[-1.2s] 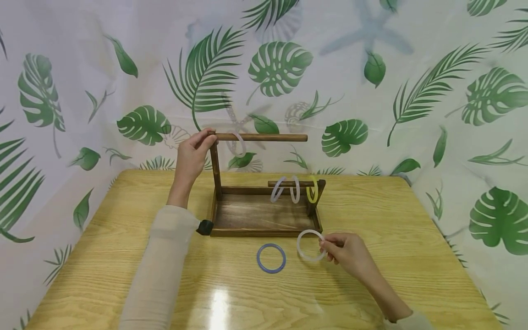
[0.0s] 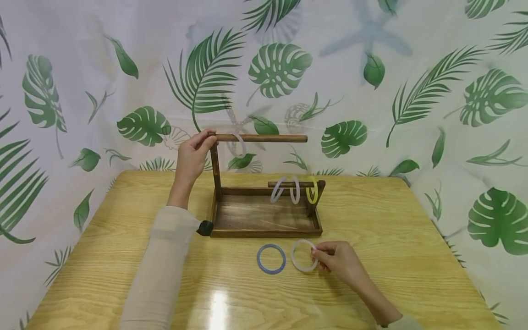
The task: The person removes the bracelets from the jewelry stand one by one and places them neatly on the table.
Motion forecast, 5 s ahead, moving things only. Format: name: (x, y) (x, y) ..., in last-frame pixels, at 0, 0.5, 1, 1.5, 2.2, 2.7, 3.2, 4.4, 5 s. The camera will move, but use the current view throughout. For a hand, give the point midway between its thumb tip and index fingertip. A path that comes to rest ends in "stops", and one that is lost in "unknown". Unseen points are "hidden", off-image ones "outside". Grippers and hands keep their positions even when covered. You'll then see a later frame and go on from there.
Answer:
right hand: (315, 246) (313, 247) (314, 248) (315, 251) (315, 253) (315, 252) (315, 250) (312, 222) (309, 199)

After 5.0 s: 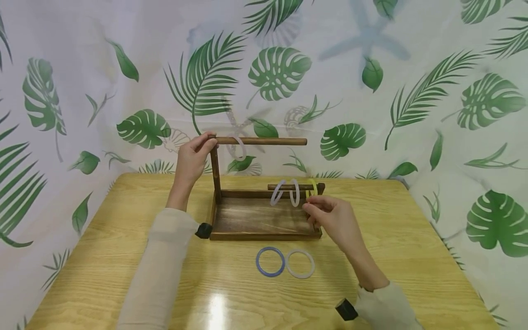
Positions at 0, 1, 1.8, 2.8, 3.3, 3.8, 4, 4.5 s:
right hand: (308, 200) (306, 167) (289, 148) (268, 148) (257, 151) (250, 152) stops

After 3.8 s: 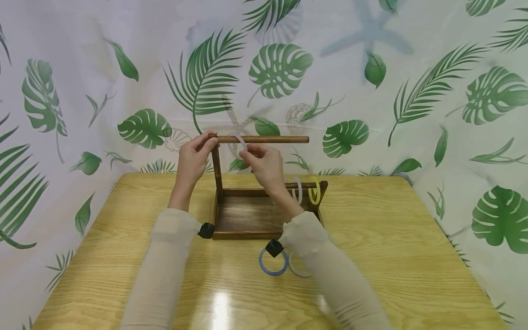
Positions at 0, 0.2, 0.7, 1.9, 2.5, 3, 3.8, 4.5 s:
pale pink translucent bangle bracelet: (238, 147) (237, 146) (239, 146) (253, 148) (265, 148) (273, 148) (282, 149) (290, 149)
right hand: (252, 151) (251, 150) (253, 150) (267, 152) (279, 152) (286, 152) (294, 152) (302, 152)

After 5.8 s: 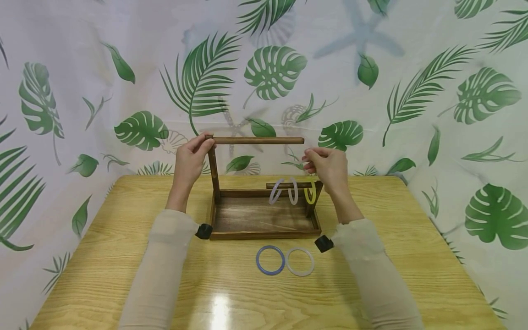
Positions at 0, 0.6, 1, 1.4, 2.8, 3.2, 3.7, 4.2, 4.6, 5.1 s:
pale pink translucent bangle bracelet: (300, 152) (307, 153) (313, 155) (320, 157) (346, 177) (351, 184) (352, 193) (349, 204) (345, 213) (345, 224)
right hand: (310, 152) (316, 153) (322, 155) (328, 157) (356, 175) (360, 183) (361, 191) (357, 203) (353, 210) (355, 218)

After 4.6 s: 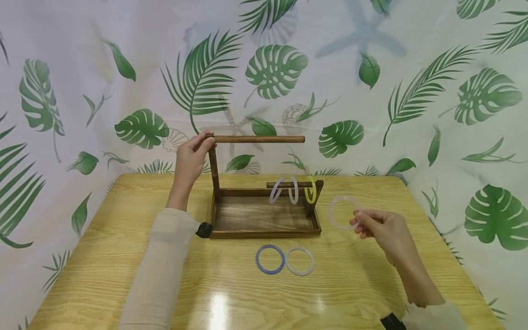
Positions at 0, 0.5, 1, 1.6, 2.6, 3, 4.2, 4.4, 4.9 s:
pale pink translucent bangle bracelet: (345, 213) (345, 224) (347, 230) (342, 241) (335, 252) (332, 256) (328, 259) stops
right hand: (354, 210) (355, 218) (356, 223) (351, 233) (343, 246) (340, 248) (338, 250) stops

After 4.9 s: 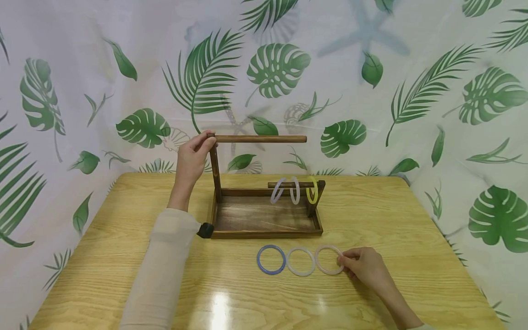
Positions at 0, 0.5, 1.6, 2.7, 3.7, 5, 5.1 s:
right hand: (340, 253) (341, 252) (345, 238) (346, 210) (343, 189) (331, 178) (329, 179)

